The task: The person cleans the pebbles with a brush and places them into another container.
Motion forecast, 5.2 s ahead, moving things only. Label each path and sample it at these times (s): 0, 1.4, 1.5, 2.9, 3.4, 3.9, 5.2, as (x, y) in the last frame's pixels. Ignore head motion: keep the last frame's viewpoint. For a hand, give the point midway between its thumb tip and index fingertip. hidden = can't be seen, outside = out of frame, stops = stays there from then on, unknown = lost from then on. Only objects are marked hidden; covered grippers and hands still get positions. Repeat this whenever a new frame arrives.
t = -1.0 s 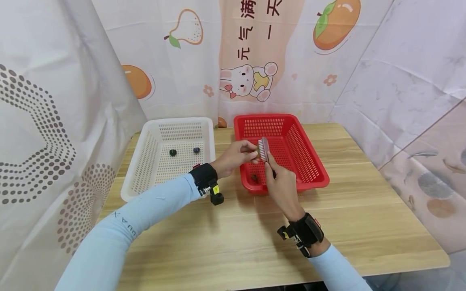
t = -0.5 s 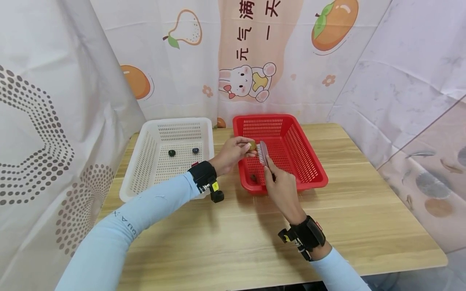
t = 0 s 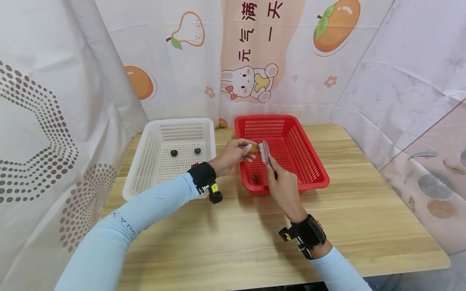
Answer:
left hand: (258, 145) (222, 138) (220, 139) (185, 146) (180, 153) (174, 160) (172, 166)

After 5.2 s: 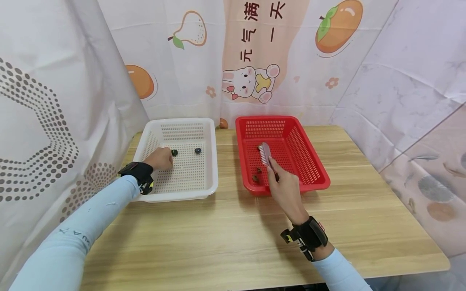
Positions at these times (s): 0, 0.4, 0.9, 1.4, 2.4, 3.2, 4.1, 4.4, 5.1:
small pink scrub brush: (266, 158) (266, 157) (266, 157) (278, 157) (286, 158) (289, 156) stops
left hand: (173, 166) (173, 167) (174, 168) (176, 161) (262, 139) (269, 146) (273, 146) stops
right hand: (274, 164) (273, 163) (273, 163) (286, 161) (293, 162) (295, 160) stops

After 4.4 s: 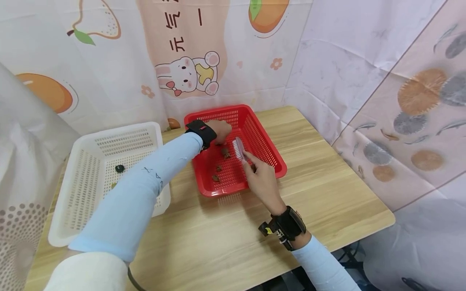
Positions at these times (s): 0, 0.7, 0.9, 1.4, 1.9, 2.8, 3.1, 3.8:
small pink scrub brush: (240, 151) (239, 151) (240, 151) (240, 152) (239, 152) (236, 153) (233, 153) (220, 154)
left hand: (229, 141) (229, 141) (229, 141) (227, 131) (217, 124) (211, 141) (211, 145) (218, 147)
right hand: (247, 156) (246, 156) (247, 156) (247, 157) (246, 157) (244, 156) (241, 157) (228, 159)

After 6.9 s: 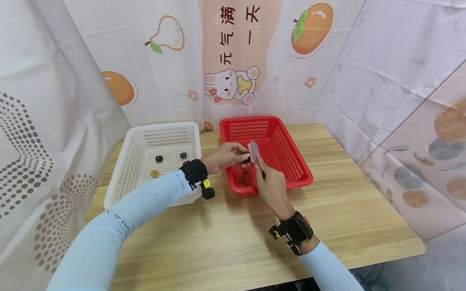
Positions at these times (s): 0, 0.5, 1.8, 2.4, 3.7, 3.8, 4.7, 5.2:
dark reddish-brown pebble: (247, 158) (244, 151) (243, 150) (241, 147) (234, 145) (232, 144) (210, 140) (208, 141)
left hand: (252, 154) (250, 148) (249, 148) (247, 144) (240, 146) (238, 145) (217, 141) (214, 143)

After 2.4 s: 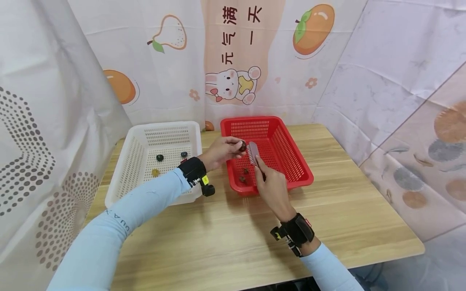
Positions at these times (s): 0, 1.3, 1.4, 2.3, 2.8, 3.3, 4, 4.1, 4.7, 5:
dark reddish-brown pebble: (242, 146) (235, 144) (233, 143) (212, 139) (209, 140) (203, 141) (196, 142) (195, 142) (190, 144) (188, 145)
left hand: (248, 144) (241, 145) (239, 145) (219, 140) (215, 142) (209, 144) (203, 144) (202, 144) (196, 146) (194, 148)

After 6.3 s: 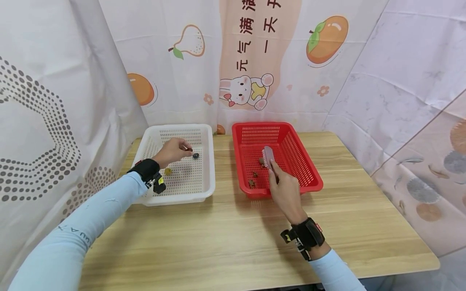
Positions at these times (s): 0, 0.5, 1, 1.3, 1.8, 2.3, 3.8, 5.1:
small pink scrub brush: (269, 161) (269, 160) (269, 160) (269, 160) (269, 161) (269, 161) (268, 161) (288, 159)
dark reddish-brown pebble: (189, 150) (188, 153) (189, 156) (189, 159) (191, 160) (192, 163) (193, 166) hidden
left hand: (194, 152) (194, 156) (194, 160) (194, 162) (196, 164) (198, 166) (198, 171) (246, 139)
right hand: (275, 166) (275, 165) (275, 166) (275, 166) (275, 166) (275, 166) (275, 167) (295, 163)

